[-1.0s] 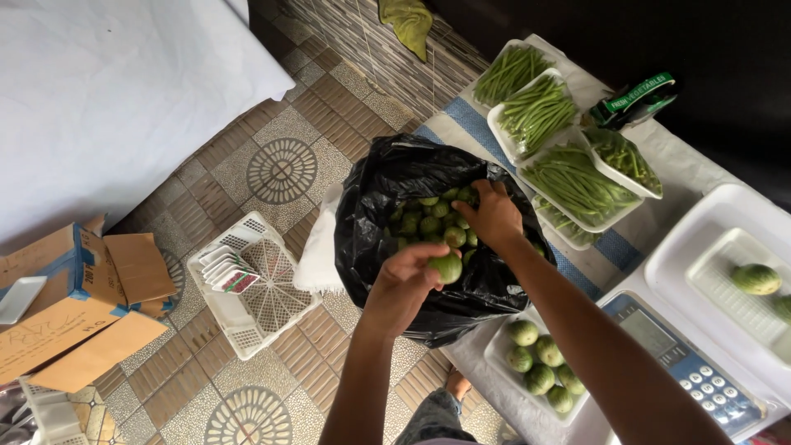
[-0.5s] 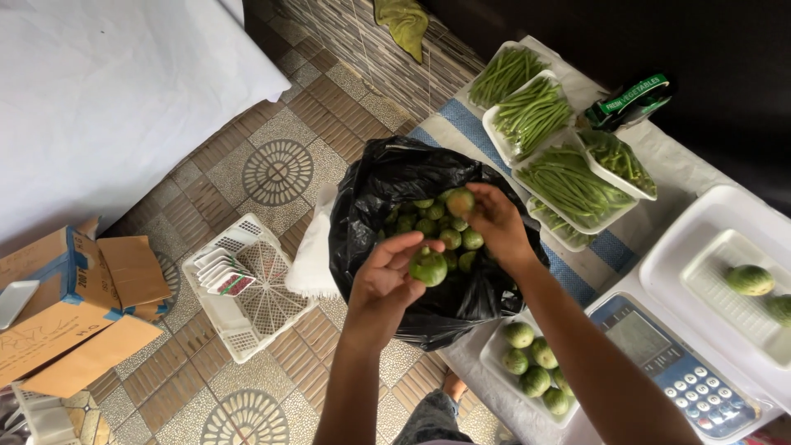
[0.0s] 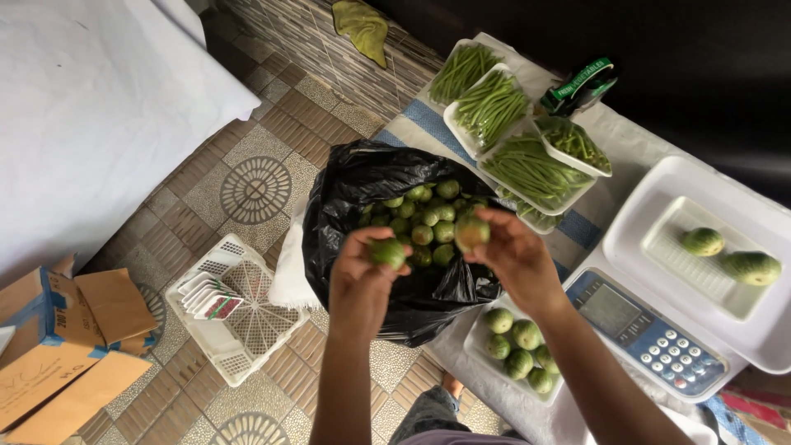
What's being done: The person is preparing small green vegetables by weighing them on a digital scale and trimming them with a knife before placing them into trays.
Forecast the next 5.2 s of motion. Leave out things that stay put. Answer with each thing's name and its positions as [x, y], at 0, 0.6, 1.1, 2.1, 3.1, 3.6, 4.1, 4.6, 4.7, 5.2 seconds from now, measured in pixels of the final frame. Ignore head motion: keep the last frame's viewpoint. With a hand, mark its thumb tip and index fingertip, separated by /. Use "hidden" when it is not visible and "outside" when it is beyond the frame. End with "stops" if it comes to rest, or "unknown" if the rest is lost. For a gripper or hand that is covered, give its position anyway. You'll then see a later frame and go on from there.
pale striped round eggplant: hidden hidden hidden [446, 225] [556, 310] [743, 431] outside outside outside outside
small dark green eggplant: hidden hidden hidden [405, 252] [503, 322] [689, 432] outside outside outside outside
left hand: [390, 267]/[385, 234] [398, 203]/[398, 180] [415, 199]/[410, 197] [447, 252]/[430, 204] [546, 334]/[546, 281] outside/[727, 407] outside outside outside outside
right hand: [478, 249]/[481, 212] [473, 240]/[470, 223] [485, 230]/[475, 216] [458, 246]/[458, 207] [549, 342]/[574, 276] outside/[738, 401] outside outside outside outside

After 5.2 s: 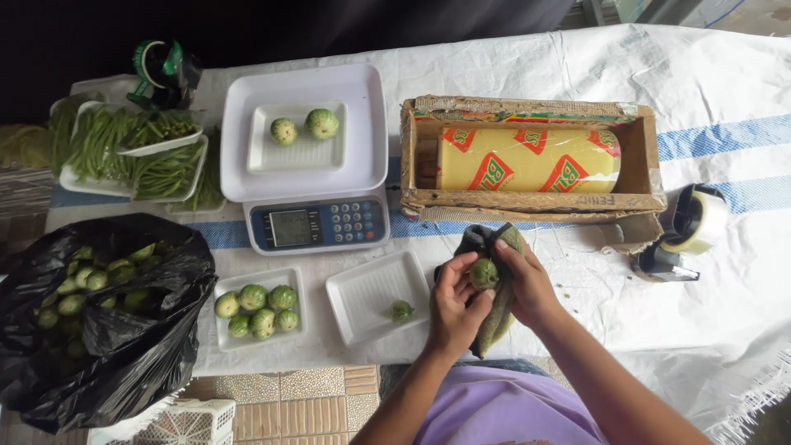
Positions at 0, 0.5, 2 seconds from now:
pale striped round eggplant: [483, 273] [487, 275] [500, 278]
left hand: [495, 293]/[477, 256] [495, 290]/[487, 261] [489, 283]/[504, 270]
right hand: [499, 248]/[495, 233] [492, 248]/[489, 243] [491, 279]/[485, 267]

